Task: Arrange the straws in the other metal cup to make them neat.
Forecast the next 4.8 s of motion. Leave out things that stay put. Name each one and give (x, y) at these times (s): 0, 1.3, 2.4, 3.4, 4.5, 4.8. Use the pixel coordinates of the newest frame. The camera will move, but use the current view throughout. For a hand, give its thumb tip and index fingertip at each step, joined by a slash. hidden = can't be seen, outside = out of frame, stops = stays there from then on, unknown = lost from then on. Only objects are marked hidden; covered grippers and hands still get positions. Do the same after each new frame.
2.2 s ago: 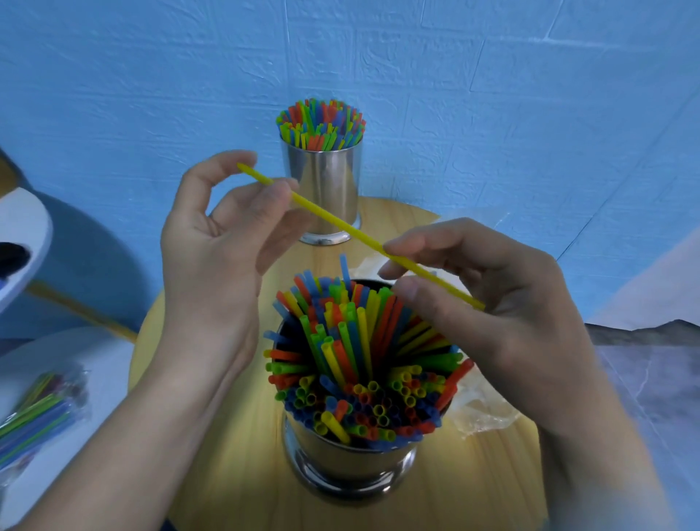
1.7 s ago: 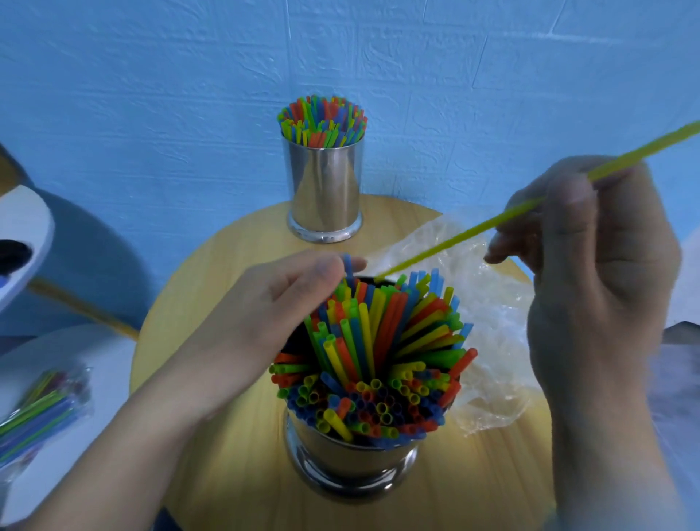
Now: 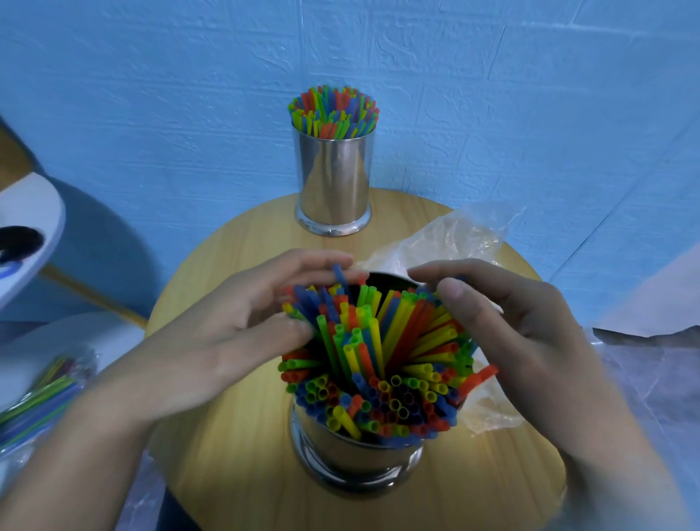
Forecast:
yellow straw: hidden hidden (386, 260) (385, 205) (404, 252) (409, 263)
pair of red straws: hidden hidden hidden (327, 273) (332, 256) (333, 251)
left hand: (325, 322)/(359, 271) (373, 282)/(378, 274) (402, 268)/(405, 262) (276, 168)/(287, 175) unknown
right hand: (444, 284)/(407, 286) (395, 251)/(361, 264) (393, 237)/(391, 250) (435, 246)/(434, 219) unknown

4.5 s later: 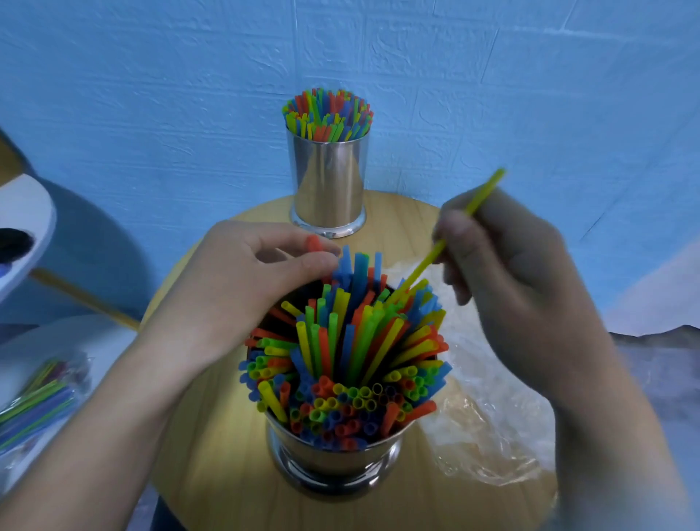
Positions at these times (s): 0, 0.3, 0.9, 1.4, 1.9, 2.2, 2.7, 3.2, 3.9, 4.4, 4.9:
pair of red straws: (322, 262) (324, 257) (292, 187) (427, 198) (432, 248) (395, 265) (371, 297) hidden hidden hidden hidden
blue straw: hidden hidden hidden hidden hidden hidden (350, 268) (336, 242) (346, 197) (462, 226) (391, 274)

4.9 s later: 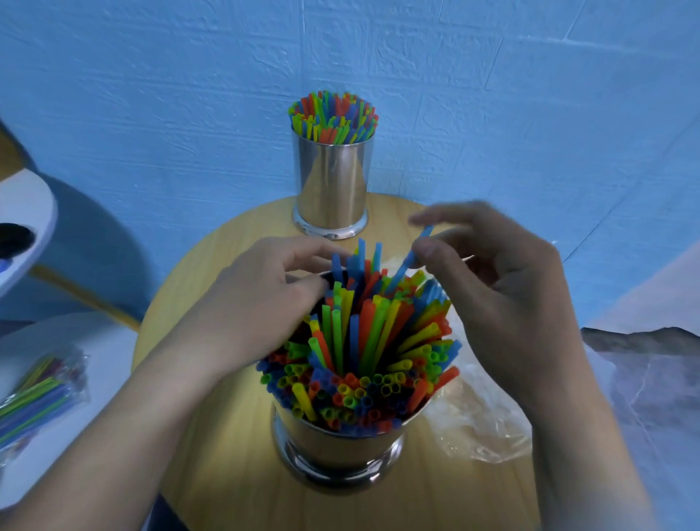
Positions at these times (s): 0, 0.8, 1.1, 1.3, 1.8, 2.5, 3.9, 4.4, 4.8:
blue straw: hidden (349, 260) (322, 226) (302, 203) (466, 215) (423, 258) hidden hidden hidden
blue straw: (300, 294) (300, 294) (300, 294) (300, 294) (300, 294) (309, 286) (361, 222) (513, 230) (427, 261)
left hand: (336, 278)/(372, 259) (352, 209)/(367, 212) (269, 144)/(286, 145) (191, 116)/(204, 124) (317, 219)/(327, 222) (312, 272)/(297, 260) (248, 188)/(244, 194) (325, 282)/(351, 267) (323, 283)/(355, 272)
right hand: (416, 245)/(413, 223) (418, 248)/(393, 269) (419, 257)/(396, 272) (411, 263)/(401, 249) (522, 194)/(499, 196) (412, 253)/(453, 187) (448, 249)/(448, 226) (556, 180)/(519, 227) (411, 257)/(435, 204)

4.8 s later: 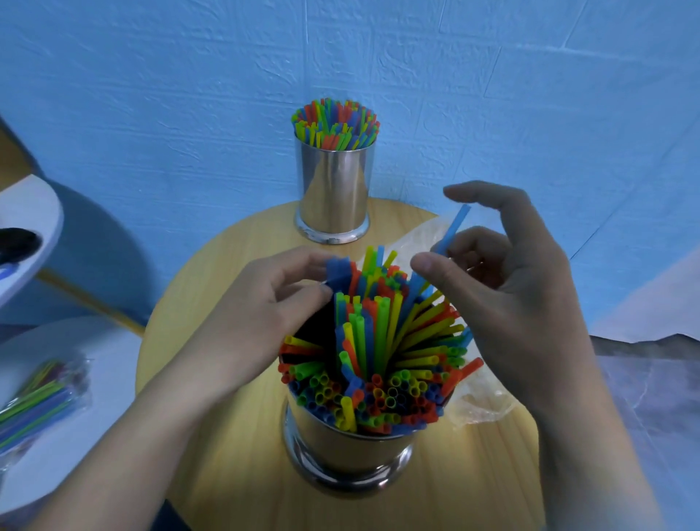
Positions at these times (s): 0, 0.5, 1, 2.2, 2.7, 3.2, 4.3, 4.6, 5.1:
blue straw: hidden (341, 275) (341, 250) (453, 244) (411, 288) hidden hidden hidden hidden
blue straw: hidden hidden hidden hidden (345, 274) (296, 224) (444, 267) (417, 275) hidden
left hand: (326, 287)/(358, 276) (351, 274)/(355, 273) (337, 213)/(342, 212) (331, 280)/(339, 273) (342, 246)/(356, 245) (216, 138)/(234, 140) (346, 231)/(363, 247) (362, 246)/(372, 263) (339, 275)/(373, 277)
right hand: (413, 261)/(437, 209) (416, 261)/(403, 279) (419, 265)/(402, 273) (461, 220)/(456, 246) (425, 251)/(419, 240) (413, 281)/(401, 257) (457, 226)/(443, 264) (410, 271)/(417, 232) (419, 280)/(400, 271)

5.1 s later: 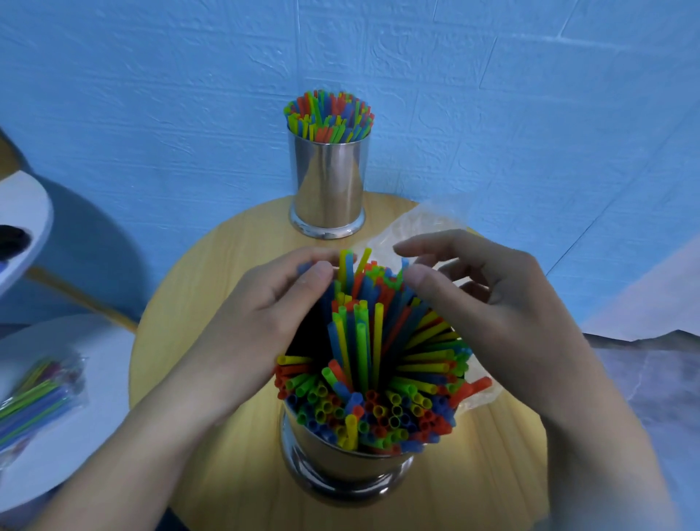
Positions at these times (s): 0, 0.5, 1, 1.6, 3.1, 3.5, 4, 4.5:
blue straw: hidden hidden (412, 300) (423, 290) (440, 292) hidden hidden hidden
blue straw: hidden hidden hidden hidden (411, 288) (417, 290) (383, 262) (370, 224)
left hand: (331, 269)/(367, 270) (391, 293)/(391, 271) (391, 297)/(392, 243) (424, 293)/(416, 289) (402, 280)/(419, 264) (424, 287)/(431, 286) (364, 215)/(365, 212) (264, 180)/(253, 175)
right hand: (412, 273)/(393, 264) (428, 272)/(397, 274) (419, 274)/(419, 278) (422, 279)/(420, 279) (432, 275)/(444, 238) (424, 295)/(426, 286) (419, 282)/(423, 288) (424, 289)/(430, 250)

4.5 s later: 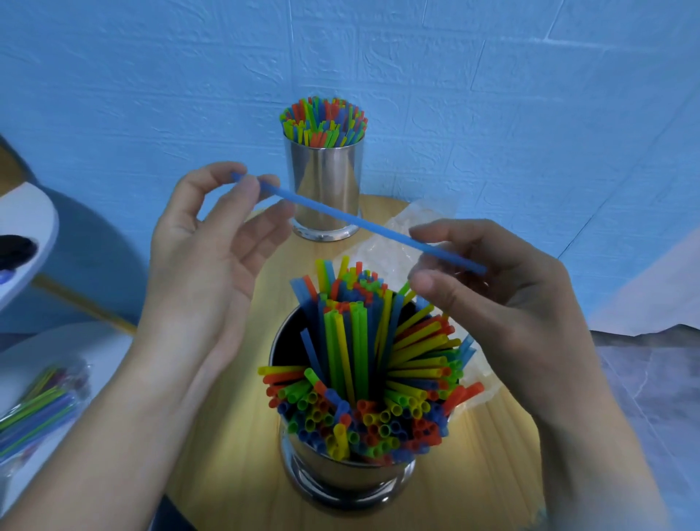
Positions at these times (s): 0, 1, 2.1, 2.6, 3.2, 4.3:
blue straw: (359, 222) (424, 289) hidden hidden hidden hidden
blue straw: hidden (394, 297) (392, 283) (339, 209) hidden hidden
left hand: (257, 183)/(246, 179) (378, 344)/(388, 254) (414, 273)/(412, 262) (251, 173)/(266, 179) unknown
right hand: (410, 283)/(414, 245) (417, 281)/(424, 244) (398, 259)/(404, 256) (398, 275)/(390, 258) unknown

